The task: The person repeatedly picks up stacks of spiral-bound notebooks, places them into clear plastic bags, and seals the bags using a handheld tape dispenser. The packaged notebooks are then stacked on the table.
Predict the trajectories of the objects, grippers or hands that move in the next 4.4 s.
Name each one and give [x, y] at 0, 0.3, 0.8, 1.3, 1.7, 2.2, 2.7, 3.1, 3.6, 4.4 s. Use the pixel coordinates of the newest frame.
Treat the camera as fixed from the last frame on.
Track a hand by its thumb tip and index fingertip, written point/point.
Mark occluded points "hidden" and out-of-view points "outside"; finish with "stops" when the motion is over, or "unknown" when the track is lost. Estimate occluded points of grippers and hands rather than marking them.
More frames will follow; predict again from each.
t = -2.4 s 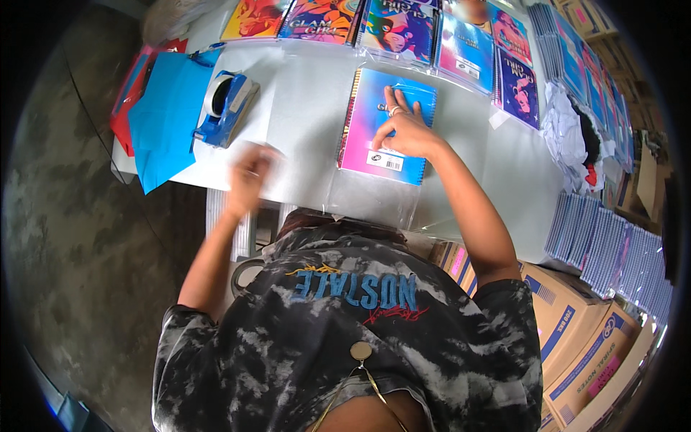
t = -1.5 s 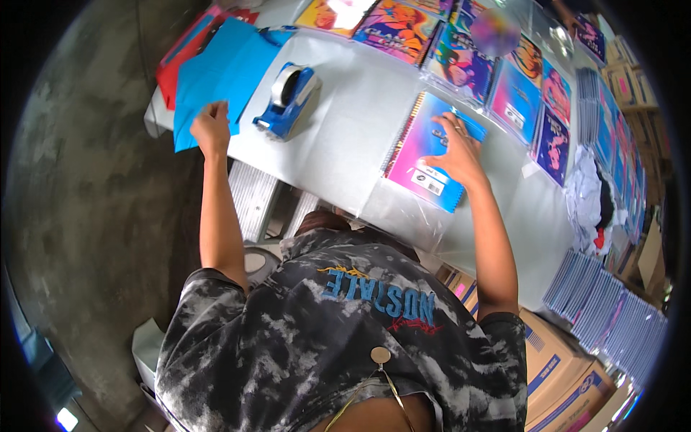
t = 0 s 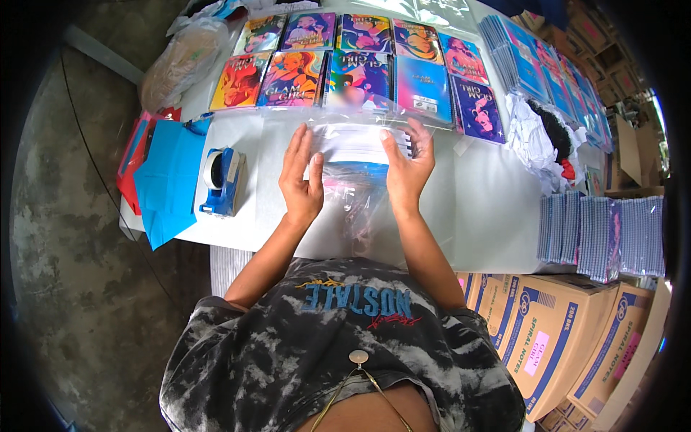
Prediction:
stack of spiral notebooks in clear plastic bag: [356, 151] [355, 152] [357, 151] [357, 154] [355, 150] [352, 156] [356, 153] [352, 152] [328, 137] [331, 141]
left hand: [324, 157]/[314, 132] [367, 179]/[356, 142] [330, 90]/[303, 56] [357, 166]/[369, 146] [195, 176]/[186, 167] [206, 235]/[211, 241] [358, 168]/[355, 194] [369, 195]/[364, 218] [310, 151]/[300, 128] [262, 140]/[259, 113]
right hand: [383, 133]/[407, 119] [380, 148]/[413, 122] [368, 173]/[351, 151] [380, 165]/[388, 158] [369, 166]/[367, 168] [375, 161]/[375, 167] [370, 165]/[362, 156] [347, 159]/[343, 125] [367, 176]/[383, 126] [361, 160]/[404, 101]

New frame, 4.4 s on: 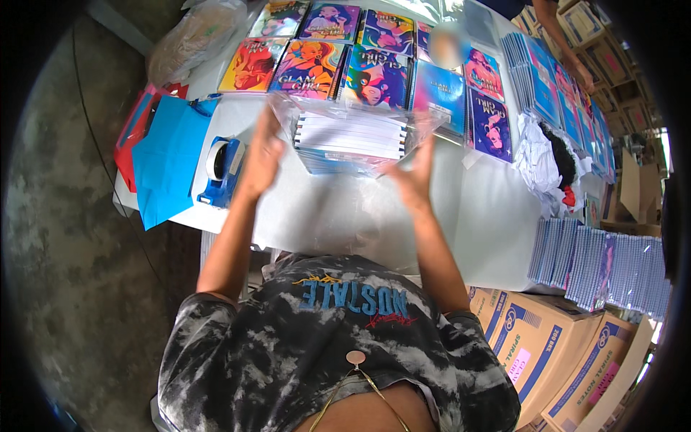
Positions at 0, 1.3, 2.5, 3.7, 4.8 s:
stack of spiral notebooks in clear plastic bag: [349, 140] [353, 140] [351, 139] [620, 279] [642, 255]
dark purple Glam Girl notebook with blue back: [491, 125] [491, 125] [491, 125] [491, 125] [533, 247]
left hand: [278, 130]/[277, 100] [352, 153]/[365, 147] [285, 149]/[307, 162] [617, 243]/[639, 251] [461, 106]/[440, 89]
right hand: [377, 165]/[426, 111] [372, 147]/[385, 128] [365, 158]/[364, 167] [607, 314]/[627, 314] [537, 260]/[535, 262]

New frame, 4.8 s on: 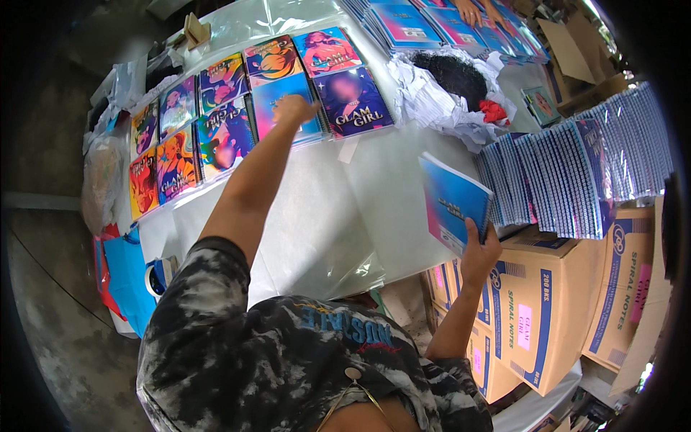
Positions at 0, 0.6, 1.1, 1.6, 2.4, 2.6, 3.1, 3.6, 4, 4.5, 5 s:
dark purple Glam Girl notebook with blue back: [456, 205] [251, 235] [256, 209] stops
lime and pink Glam Girl notebook with blue back: [285, 110] [122, 203] [229, 247] [229, 247] [229, 247] [229, 247] hidden hidden hidden hidden hidden
navy and teal Glam Girl notebook: [225, 138] [225, 138] [225, 138] [185, 147] [250, 197] [250, 197] [250, 197] [250, 197] [250, 197] hidden hidden
orange Glam Girl notebook with blonde ponytail: [176, 164] [176, 164] [176, 164] [185, 167] [211, 211] stops
red and yellow Glam Girl notebook: [142, 185] [142, 185] [142, 185] [142, 185] [146, 191] [143, 189] [250, 251] [252, 247] [252, 247] hidden hidden
yellow and dark green Glam Girl notebook: [144, 131] [144, 131] [144, 131] [144, 131] [144, 131] [144, 131] [144, 131] [145, 135] [144, 107] [216, 240] [220, 253]
violet Glam Girl notebook with teal-haired girl: [177, 106] [177, 106] [177, 106] [177, 106] [177, 106] [177, 106] [177, 106] [177, 106] [168, 110] [230, 253] [233, 255]
purple and rainbow Glam Girl notebook: [221, 81] [221, 81] [221, 81] [221, 81] [221, 81] [221, 81] [221, 81] [222, 89] [223, 47] [260, 189] [266, 227]
left hand: [318, 101]/[293, 99] [119, 234]/[126, 209] [187, 196]/[175, 188] [178, 165]/[158, 173] [166, 187]/[147, 189] [152, 183]/[144, 185] [226, 217]/[210, 203] [163, 126]/[160, 118] [160, 113]/[150, 117] [214, 263]/[208, 264] [226, 270]/[203, 271]
right hand: [470, 217]/[472, 218] [266, 216]/[265, 209] [245, 138]/[265, 118] [216, 153]/[206, 140] [286, 227]/[276, 211] [286, 230]/[278, 211] [278, 194]/[281, 170] [226, 109]/[249, 72] [239, 60]/[246, 49] [305, 197]/[292, 179] [281, 153]/[289, 141]

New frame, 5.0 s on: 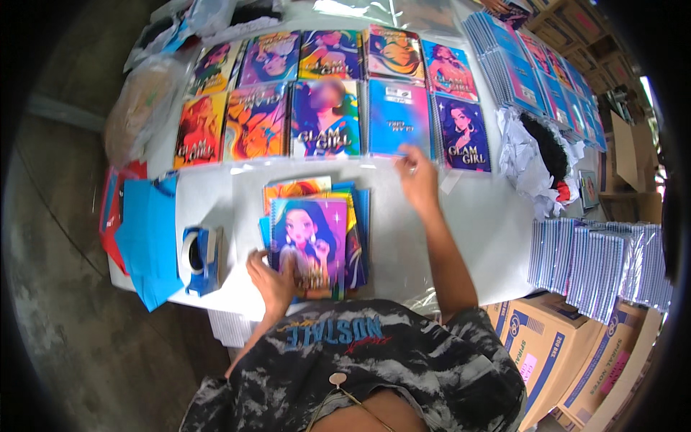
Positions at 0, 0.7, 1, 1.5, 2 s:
violet Glam Girl notebook with teal-haired girl: [309, 246] [320, 242] [326, 289] [326, 289] hidden
Glam Girl notebook with orange face and swirls: [395, 53] [376, 62] [314, 225] [313, 229] [318, 191]
pink and light blue Glam Girl notebook: [449, 70] [449, 70] [449, 70] [445, 65] [314, 258]
left hand: [288, 257]/[260, 250] [288, 251]/[270, 240] [307, 256]/[270, 233] [290, 251]/[264, 234] [305, 244]/[272, 219]
right hand: [394, 159]/[402, 150] [390, 87]/[384, 78] [394, 131]/[391, 119] [486, 93]/[487, 87] [348, 228]/[359, 217]

